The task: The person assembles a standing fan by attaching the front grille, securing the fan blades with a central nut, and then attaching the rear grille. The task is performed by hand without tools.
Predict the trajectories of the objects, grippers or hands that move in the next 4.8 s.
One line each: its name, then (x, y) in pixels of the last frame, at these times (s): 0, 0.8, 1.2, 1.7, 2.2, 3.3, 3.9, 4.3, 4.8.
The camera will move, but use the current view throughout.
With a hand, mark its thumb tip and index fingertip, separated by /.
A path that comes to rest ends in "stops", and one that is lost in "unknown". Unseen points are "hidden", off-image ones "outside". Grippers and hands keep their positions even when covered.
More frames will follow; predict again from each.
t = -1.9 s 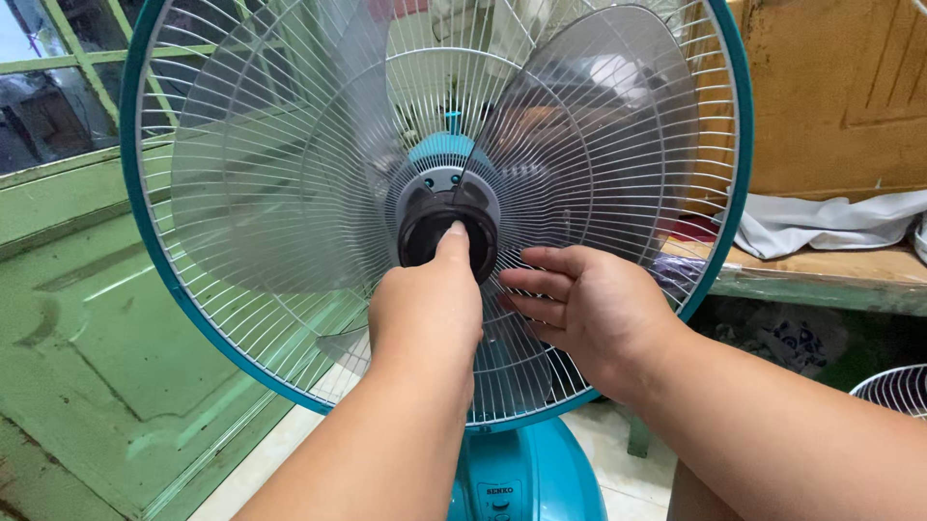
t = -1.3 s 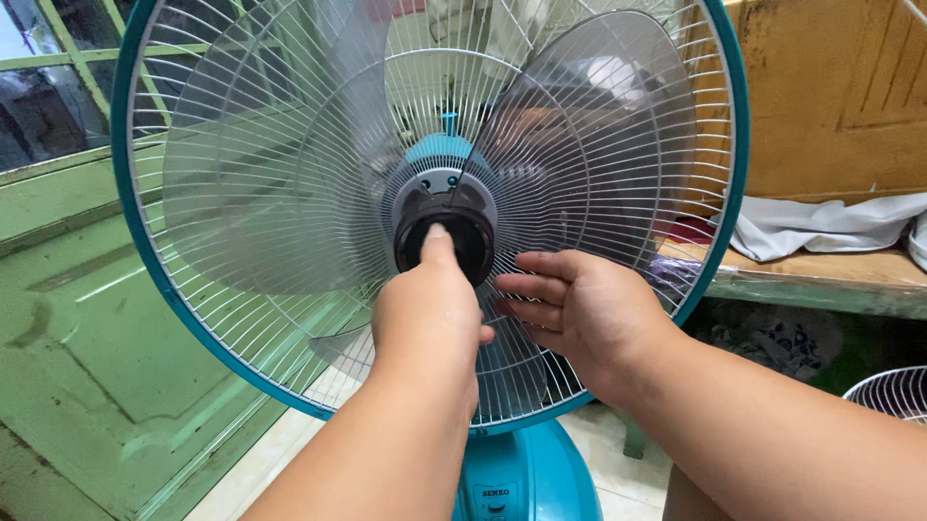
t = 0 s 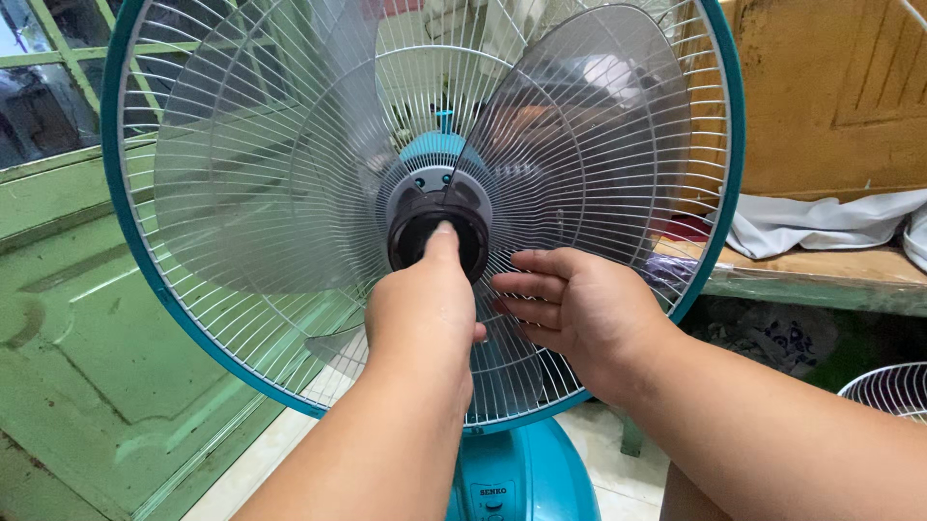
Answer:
left hand: (438, 227)/(447, 291) (416, 230)/(455, 291) (415, 227)/(462, 281) (409, 227)/(460, 282) (410, 230)/(459, 283) (423, 228)/(442, 293) (435, 233)/(434, 295) (421, 228)/(446, 282) (417, 231)/(449, 284)

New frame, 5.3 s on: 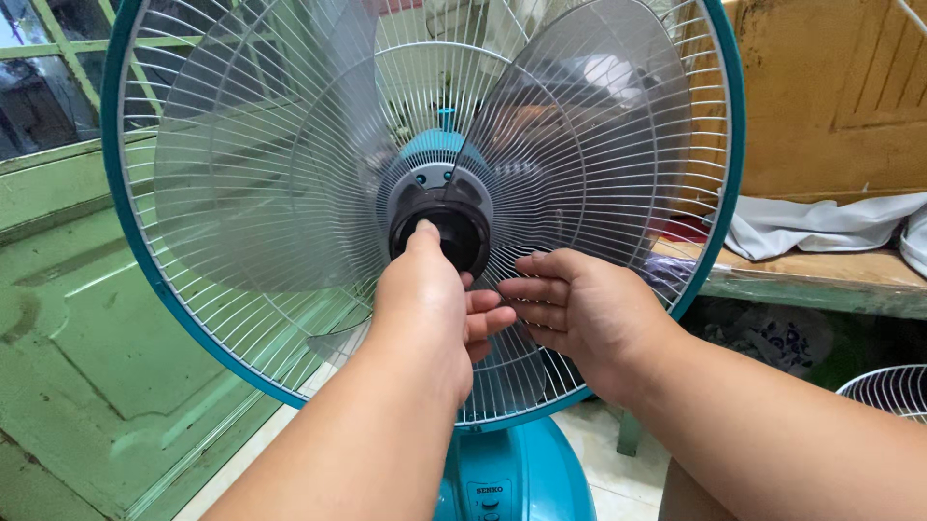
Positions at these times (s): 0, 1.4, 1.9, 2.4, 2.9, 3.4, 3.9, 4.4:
left hand: (422, 228)/(471, 278) (434, 222)/(446, 278) (440, 227)/(458, 276) (462, 230)/(443, 296) (458, 228)/(448, 295) (458, 225)/(451, 287) (452, 247)/(417, 289) (452, 231)/(441, 290)
right hand: (544, 245)/(512, 266) (532, 253)/(515, 272) (504, 314)/(500, 316) (498, 317)/(492, 317) (498, 313)/(491, 317) (505, 315)/(500, 317) stops

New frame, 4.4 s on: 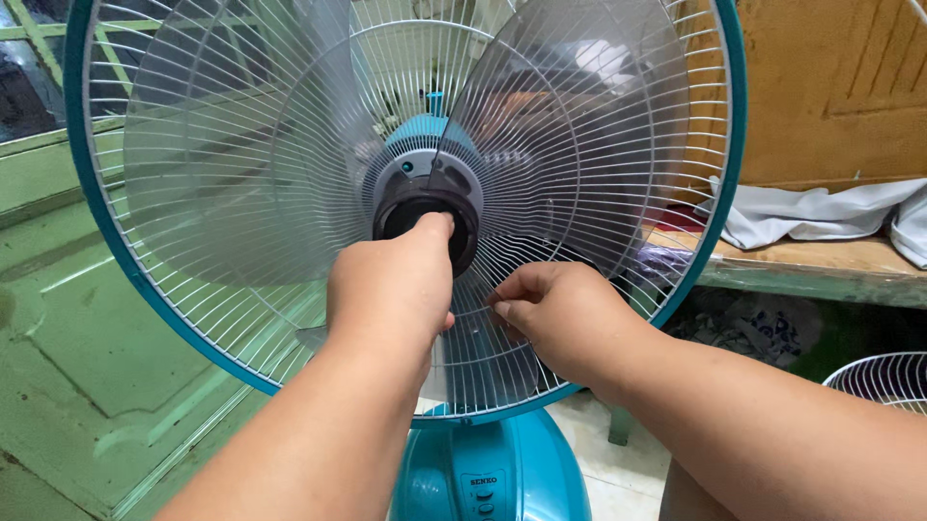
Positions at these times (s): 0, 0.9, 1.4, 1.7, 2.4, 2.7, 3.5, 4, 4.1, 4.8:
white wire front grille with teal SENKO badge: (886, 382) (886, 382) (886, 382) (886, 382) outside outside outside outside outside hidden
black round blade nut: (424, 233) (431, 234) (436, 217) stops
left hand: (443, 217)/(433, 280) (443, 211)/(445, 269) (507, 196)/(541, 271) (634, 176)/(652, 244) (875, 362)/(856, 420) (891, 366)/(865, 415) outside/(892, 385) (887, 313)/(822, 330) (913, 327)/(834, 336) (855, 298)/(744, 321)
right hand: (494, 306)/(491, 311) (501, 306)/(500, 311) (537, 265)/(528, 272) (648, 267)/(635, 278) outside/(840, 512) outside (921, 486)/outside outside outside unknown

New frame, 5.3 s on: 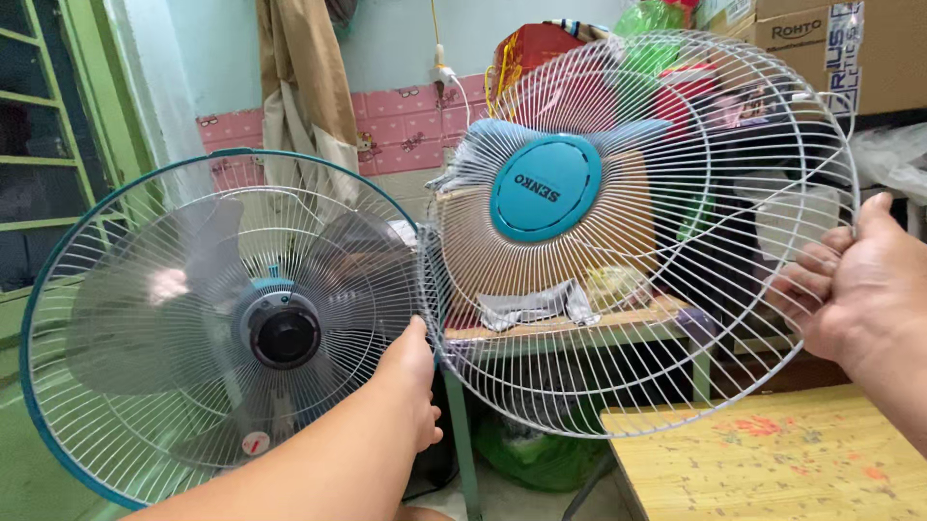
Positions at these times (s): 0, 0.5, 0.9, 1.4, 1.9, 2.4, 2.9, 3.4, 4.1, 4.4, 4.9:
white wire front grille with teal SENKO badge: (572, 203) (544, 186) (485, 194) (400, 209) (392, 236) (368, 245) (283, 285) (255, 317) (238, 467) (240, 470) (256, 412)
left hand: (418, 318)/(418, 365) (368, 299)/(391, 335) (308, 310)/(333, 338) (221, 337)/(260, 347) (185, 367)/(232, 383) (110, 408)/(168, 414) (37, 453)/(90, 455) (41, 487)/(91, 482) (50, 339)/(51, 373) (57, 322)/(72, 351) outside/(84, 519)
right hand: (896, 196)/(847, 251) (837, 249)/(805, 298) (749, 257)/(722, 304) (665, 242)/(633, 293) (632, 281)/(607, 304) (586, 284)/(559, 321) (496, 308)/(478, 329) (457, 304)/(442, 333) (423, 265)/(408, 300) (379, 274)/(394, 303) (456, 260)/(438, 273)

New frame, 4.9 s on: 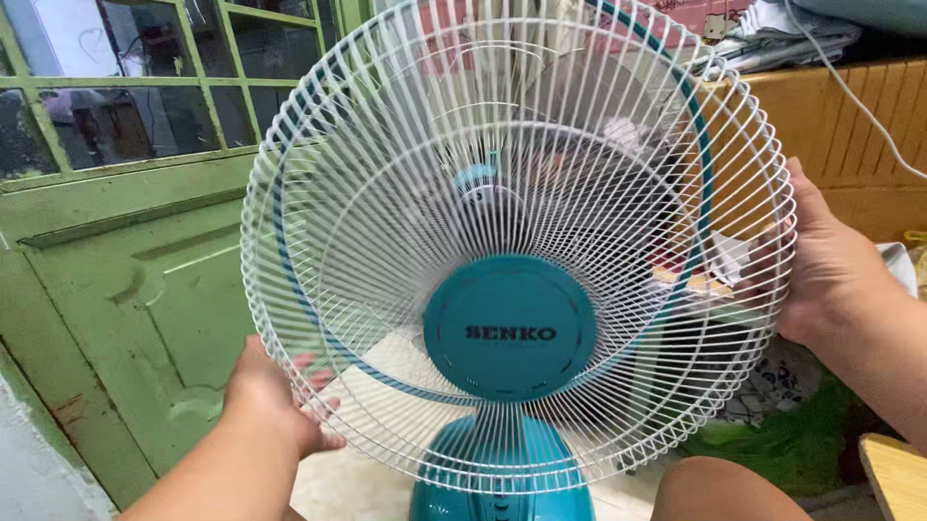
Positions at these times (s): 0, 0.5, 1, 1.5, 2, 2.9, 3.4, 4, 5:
white wire front grille with teal SENKO badge: (510, 321) (508, 288) (509, 295) (511, 292) (518, 287) stops
left hand: (251, 335)/(313, 354) (237, 279)/(293, 293) (242, 289)/(289, 301) (251, 290)/(287, 302) (254, 291)/(282, 304) (265, 301)/(286, 318) (249, 279)/(263, 282) (260, 274)/(272, 278) (257, 304)/(267, 304)
right hand: (791, 161)/(741, 178) (787, 161)/(748, 179) (770, 174)/(736, 192) (767, 170)/(735, 185) (766, 175)/(735, 186) (763, 188)/(737, 191) (747, 194)/(722, 194) (746, 192)/(723, 189) (742, 224)/(717, 224)

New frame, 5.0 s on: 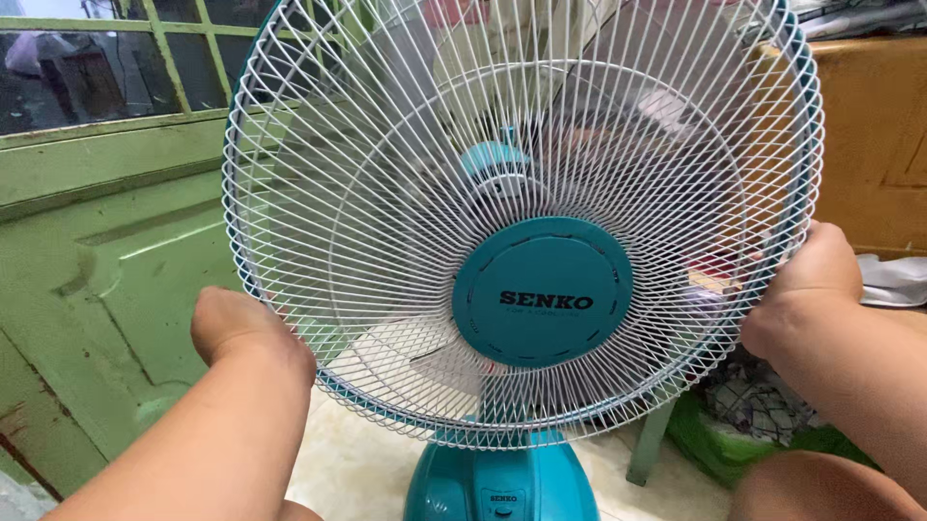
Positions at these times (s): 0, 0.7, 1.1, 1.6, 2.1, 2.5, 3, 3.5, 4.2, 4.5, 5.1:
white wire front grille with teal SENKO badge: (542, 289) (547, 295) (539, 298) (538, 303) (530, 299) (534, 304) (534, 297) (534, 305) (523, 302) (528, 304) (545, 278)
left hand: (231, 300)/(243, 301) (207, 131)/(247, 173) (201, 118)/(240, 180) outside/(269, 65) outside/(275, 53) outside outside outside outside/(262, 82) outside/(261, 76) (198, 175)/(249, 209)
right hand: (801, 221)/(768, 219) (867, 89)/(803, 128) (835, 99)/(783, 150) outside/(760, 41) outside/(752, 45) outside/(696, 2) outside outside (872, 96)/(803, 139) (884, 97)/(818, 135) (845, 207)/(797, 198)

